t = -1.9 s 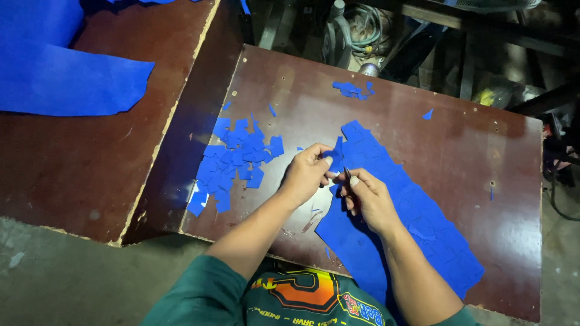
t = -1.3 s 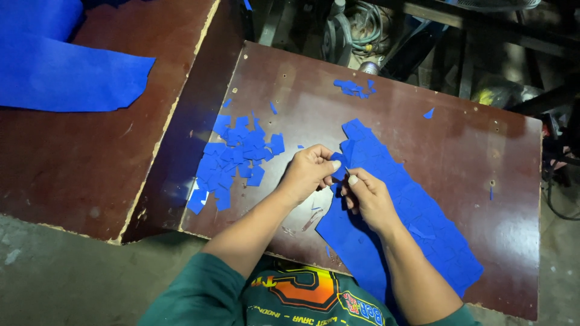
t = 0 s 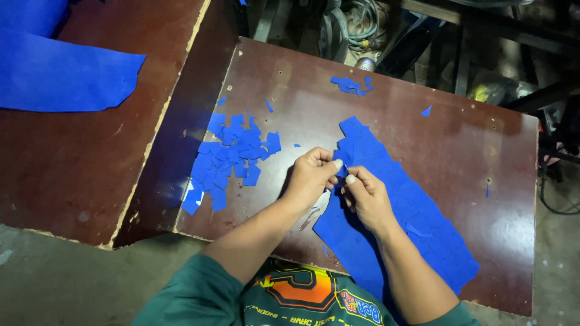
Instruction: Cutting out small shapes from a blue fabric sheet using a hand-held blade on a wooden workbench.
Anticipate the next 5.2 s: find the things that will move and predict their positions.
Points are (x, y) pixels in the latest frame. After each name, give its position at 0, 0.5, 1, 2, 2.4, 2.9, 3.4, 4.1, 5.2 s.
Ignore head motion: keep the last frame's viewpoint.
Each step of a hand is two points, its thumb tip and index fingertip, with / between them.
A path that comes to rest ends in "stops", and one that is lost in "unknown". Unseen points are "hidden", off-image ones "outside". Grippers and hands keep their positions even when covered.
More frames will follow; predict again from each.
small dark thread snips: (347, 175) (346, 175) (348, 175) (348, 175) (348, 172) (350, 172) (349, 173) (349, 173) (359, 174)
right hand: (350, 178)/(339, 179) (348, 179)/(338, 179) (352, 178)/(341, 176) (352, 176)/(340, 170) (352, 173)/(339, 172) (353, 171)/(342, 173) (352, 171)/(341, 173) (352, 173)/(340, 172) (364, 168)/(353, 164)

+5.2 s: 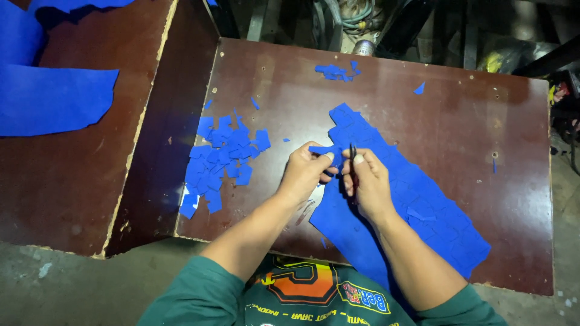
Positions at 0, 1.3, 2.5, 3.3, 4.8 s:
right hand: (357, 156)/(345, 154) (344, 161)/(329, 164) (345, 159)/(335, 174) (344, 159)/(336, 175) (348, 160)/(341, 172)

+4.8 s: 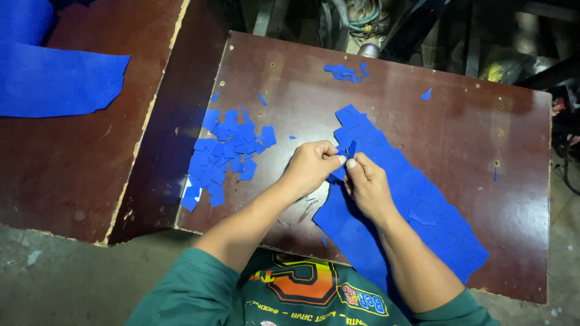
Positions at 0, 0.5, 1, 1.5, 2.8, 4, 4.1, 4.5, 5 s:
small dark thread snips: (348, 159) (366, 157) (357, 165) (349, 163) (349, 162) (364, 158) (370, 158) (362, 164) (355, 165)
left hand: (337, 163)/(338, 163) (334, 169)/(343, 151) (331, 155)/(335, 155) (337, 153)/(339, 158) (340, 154)/(343, 158) (340, 171)/(338, 166) (342, 168)/(342, 165) (337, 154)/(337, 152) (331, 149)/(335, 146)
right hand: (351, 161)/(344, 172) (347, 162)/(353, 152) (362, 156)/(346, 152) (352, 160)/(336, 163) (351, 160)/(339, 167) (349, 163)/(353, 156) (351, 160)/(358, 154) (367, 154)/(353, 146) (358, 158)/(346, 151)

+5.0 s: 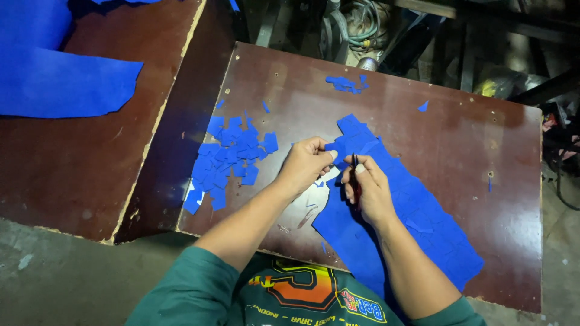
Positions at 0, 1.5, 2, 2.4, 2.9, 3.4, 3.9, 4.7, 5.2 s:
small blue fabric pentagon: hidden (339, 155) (339, 155) (340, 156) (340, 156) (343, 160) (344, 161) (319, 147) hidden
left hand: (331, 156)/(335, 154) (335, 154)/(338, 148) (338, 154)/(340, 148) (338, 154)/(340, 148) (338, 154)/(340, 148) (340, 160)/(342, 153) (342, 162)/(344, 155) (307, 134)/(314, 140) (291, 149)/(292, 128)
right hand: (358, 165)/(346, 159) (351, 167)/(340, 169) (350, 167)/(339, 171) (351, 167)/(340, 171) (350, 166)/(339, 170) (352, 167)/(343, 175) (353, 167)/(344, 173) (358, 162)/(346, 161) (359, 158)/(344, 153)

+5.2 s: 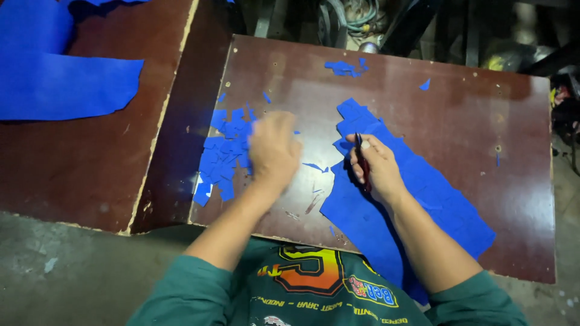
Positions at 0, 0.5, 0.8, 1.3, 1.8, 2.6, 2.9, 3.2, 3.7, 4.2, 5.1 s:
large blue fabric sheet with traced shapes: (408, 196) (402, 178) (407, 182) (429, 184) (446, 170) (437, 126) (419, 104) (417, 100) (413, 107) (393, 100) (395, 111)
small dark thread snips: (361, 156) hidden hidden hidden hidden hidden hidden hidden (387, 179) (401, 143) (380, 200)
left hand: (294, 138)/(294, 116) (349, 179)/(337, 153) (333, 167)/(331, 144) (331, 148)/(326, 137) (332, 142)/(330, 143) (323, 157)/(325, 154) (331, 174)/(332, 164) (339, 177)/(341, 172) (348, 175)/(347, 172) (353, 178)/(353, 173) (370, 180)/(368, 177)
right hand: (362, 142)/(348, 138) (406, 148)/(404, 135) (408, 160)/(405, 145) (416, 162)/(411, 150) (373, 137)/(367, 129) (394, 139)/(388, 126) (388, 139)/(383, 127) (389, 137)/(382, 124) (401, 180)/(397, 168) (402, 145)/(400, 127) (381, 197)/(368, 199)

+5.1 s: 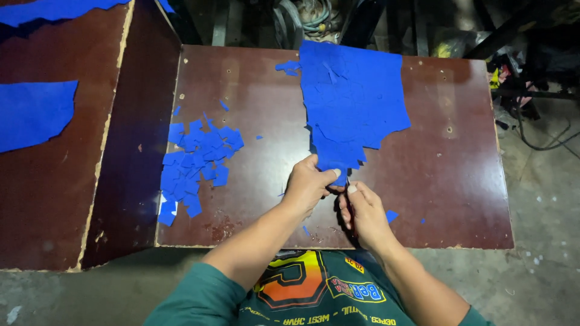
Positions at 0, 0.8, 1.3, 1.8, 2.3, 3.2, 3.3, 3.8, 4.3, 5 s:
large blue fabric sheet with traced shapes: (349, 104) (350, 105) (350, 105) (351, 105) (351, 105) (350, 106) (350, 106) (349, 105) (342, 104) (374, 123)
small dark thread snips: (349, 192) (348, 188) (348, 188) (349, 186) (348, 185) (348, 178) (348, 177) (347, 176) (356, 135) (338, 188)
left hand: (336, 174)/(333, 171) (338, 176)/(334, 174) (335, 169)/(331, 173) (335, 169)/(336, 174) (338, 171)/(337, 177) (340, 171)/(339, 178) (338, 170)/(339, 177) (338, 171)/(338, 178) (326, 184)/(328, 179) (309, 171)/(309, 167)
right hand: (350, 189)/(338, 193) (349, 187)/(337, 192) (348, 186)/(336, 193) (348, 187)/(337, 194) (348, 184)/(336, 192) (348, 182)/(339, 191) (347, 180)/(339, 191) (348, 180)/(343, 190) (361, 129)/(354, 126) (341, 180)/(328, 175)

